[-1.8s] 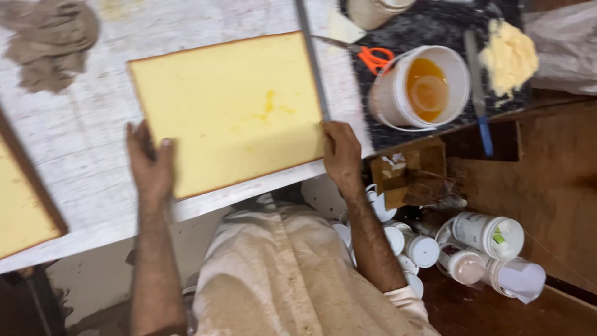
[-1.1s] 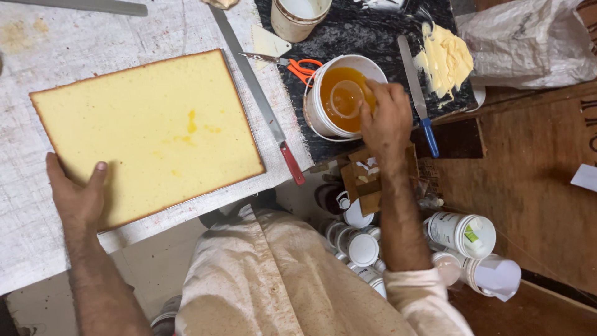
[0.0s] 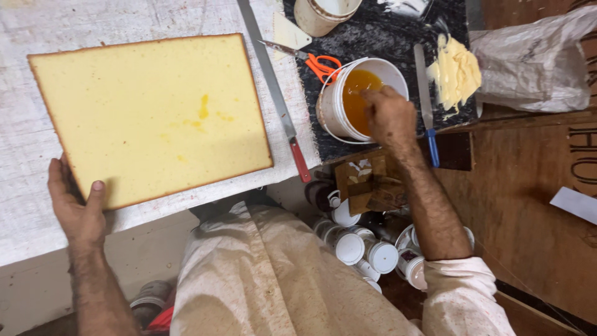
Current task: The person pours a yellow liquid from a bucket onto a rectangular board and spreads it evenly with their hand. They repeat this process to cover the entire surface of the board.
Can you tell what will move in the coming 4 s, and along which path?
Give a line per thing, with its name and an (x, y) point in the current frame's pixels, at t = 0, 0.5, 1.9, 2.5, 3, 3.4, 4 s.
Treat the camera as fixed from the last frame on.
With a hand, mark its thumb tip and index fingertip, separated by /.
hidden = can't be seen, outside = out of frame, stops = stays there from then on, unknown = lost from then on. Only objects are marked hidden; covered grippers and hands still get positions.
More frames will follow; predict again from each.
clear plastic measuring cup: (366, 101) (367, 101) (147, 149) (104, 136) (129, 100) (122, 109) (81, 71)
rectangular yellow sponge cake board: (154, 119) (162, 125) (143, 113) stops
left hand: (100, 182)/(57, 163) (109, 186)/(64, 167) (162, 189)/(92, 150) (152, 182)/(83, 142) (173, 194)/(113, 140) (149, 169)/(84, 124) (136, 142)/(67, 93)
right hand: (368, 103)/(364, 91) (388, 104)/(385, 88) (167, 146)/(152, 122) (122, 130)/(106, 107) (148, 100)/(130, 76) (137, 105)/(126, 84) (95, 65)/(85, 43)

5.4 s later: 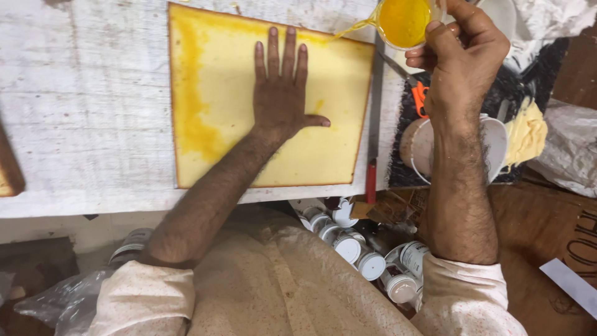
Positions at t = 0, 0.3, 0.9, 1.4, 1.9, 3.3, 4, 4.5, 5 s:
clear plastic measuring cup: (406, 20) (448, 40) (351, 15) (361, 23) (418, 56) (364, 74) (413, 94) (426, 69) (525, 159)
left hand: (328, 124)/(304, 44) (361, 160)/(365, 90) (266, 91)/(206, 12) (283, 93)/(229, 5) (334, 165)/(335, 92) (297, 145)/(267, 70) (333, 170)/(318, 93) (345, 132)/(322, 53) (355, 186)/(351, 127)
right hand: (435, 23)/outside (469, 47)/(477, 26) (381, 16)/outside (393, 20)/(396, 3) (442, 63)/(448, 42) (385, 81)/(389, 65) (426, 103)/(436, 93) (430, 92)/(433, 100) (536, 170)/(554, 165)

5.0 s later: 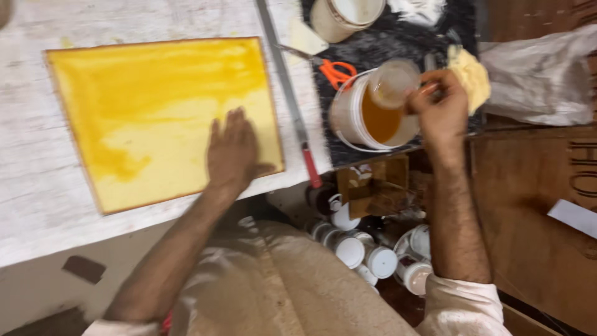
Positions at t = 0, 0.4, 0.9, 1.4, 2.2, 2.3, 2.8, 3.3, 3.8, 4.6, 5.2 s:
clear plastic measuring cup: (395, 84) (378, 117) (393, 107) (386, 101) (146, 94) (164, 88) (264, 67) (188, 91) (174, 104) (203, 120) (172, 127)
left hand: (274, 168)/(247, 116) (290, 166)/(254, 127) (274, 189)/(257, 140) (257, 204)/(240, 151) (164, 150)/(83, 106) (170, 145)/(86, 102) (264, 166)/(221, 103) (167, 157)/(91, 118) (168, 158)/(81, 119) (189, 180)/(117, 144) (188, 184)/(107, 143)
right hand: (409, 89)/(419, 78) (383, 124)/(374, 109) (413, 115)/(407, 98) (402, 106)/(399, 82) (165, 85)/(155, 64) (181, 80)/(172, 61) (278, 65)/(274, 45) (205, 83)/(196, 62) (192, 94)/(179, 75) (222, 113)/(213, 97) (193, 118)/(180, 103)

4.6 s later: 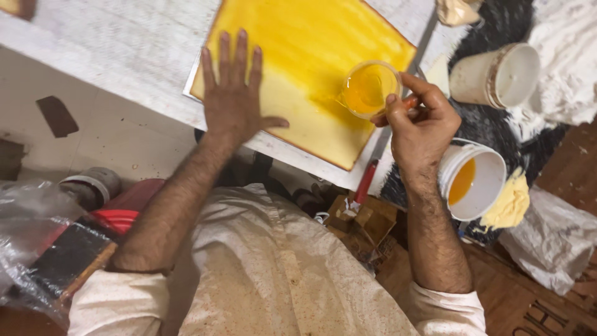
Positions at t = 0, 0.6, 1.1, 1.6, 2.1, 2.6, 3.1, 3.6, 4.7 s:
clear plastic measuring cup: (371, 89) (355, 76) (392, 128) (413, 98) (465, 67) (450, 96) (399, 158) (515, 204) (505, 183)
left hand: (287, 123)/(259, 48) (287, 126)/(255, 41) (328, 188)/(325, 119) (326, 150)/(295, 83) (361, 133)/(363, 57) (350, 184)/(368, 117) (346, 188)/(363, 122) (346, 158)/(324, 91) (368, 194)/(360, 139)
right hand: (394, 96)/(400, 78) (381, 83)/(387, 64) (406, 132)/(414, 121) (431, 110)/(444, 97) (477, 80)/(493, 76) (458, 106)/(467, 106) (405, 174)/(410, 178) (517, 213)/(537, 204) (521, 195)/(525, 175)

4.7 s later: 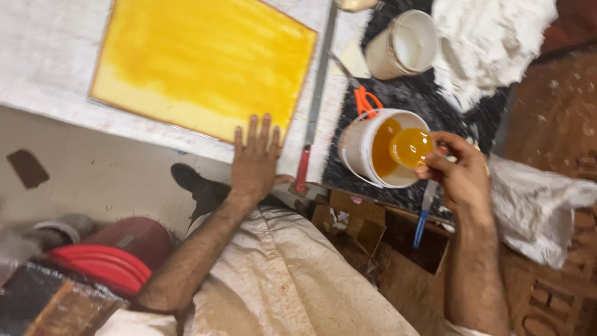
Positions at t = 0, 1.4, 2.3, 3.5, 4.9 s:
clear plastic measuring cup: (412, 147) (163, 49) (261, 92) (210, 65) (127, 46)
left hand: (294, 180)/(275, 125) (167, 112)/(103, 47) (269, 139)/(195, 116) (223, 107)/(134, 95) (199, 97)/(118, 100)
right hand: (427, 155)/(428, 136) (178, 44)/(172, 20) (272, 89)/(277, 71) (224, 62)/(223, 39) (143, 42)/(130, 17)

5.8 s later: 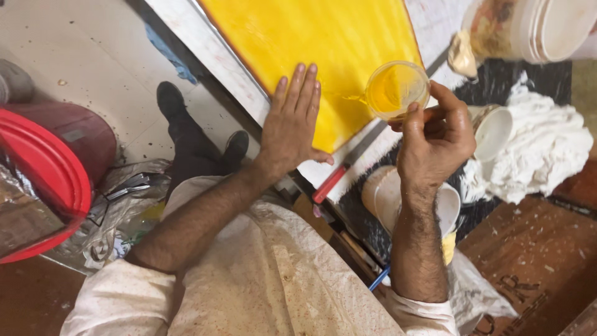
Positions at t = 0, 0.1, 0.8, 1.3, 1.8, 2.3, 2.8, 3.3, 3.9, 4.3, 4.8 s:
clear plastic measuring cup: (396, 90) (403, 103) (425, 132) (454, 112) (492, 90) (500, 78) (508, 38) (500, 55) (430, 216) (427, 219) (449, 237)
left hand: (331, 162)/(316, 82) (336, 175)/(325, 100) (345, 185)/(343, 126) (322, 147)/(320, 73) (361, 148)/(390, 79) (369, 125)/(406, 57) (324, 28)/outside (297, 46)/outside (386, 91)/(417, 20) (356, 155)/(384, 95) (336, 173)/(365, 121)
right hand: (416, 102)/(429, 86) (421, 115)/(434, 100) (437, 146)/(450, 132) (464, 127)/(484, 117) (491, 104)/(513, 96) (497, 91)/(516, 88) (499, 53)/(521, 46) (500, 78)/(515, 82) (429, 224)/(439, 212) (425, 227)/(433, 209) (452, 255)/(465, 241)

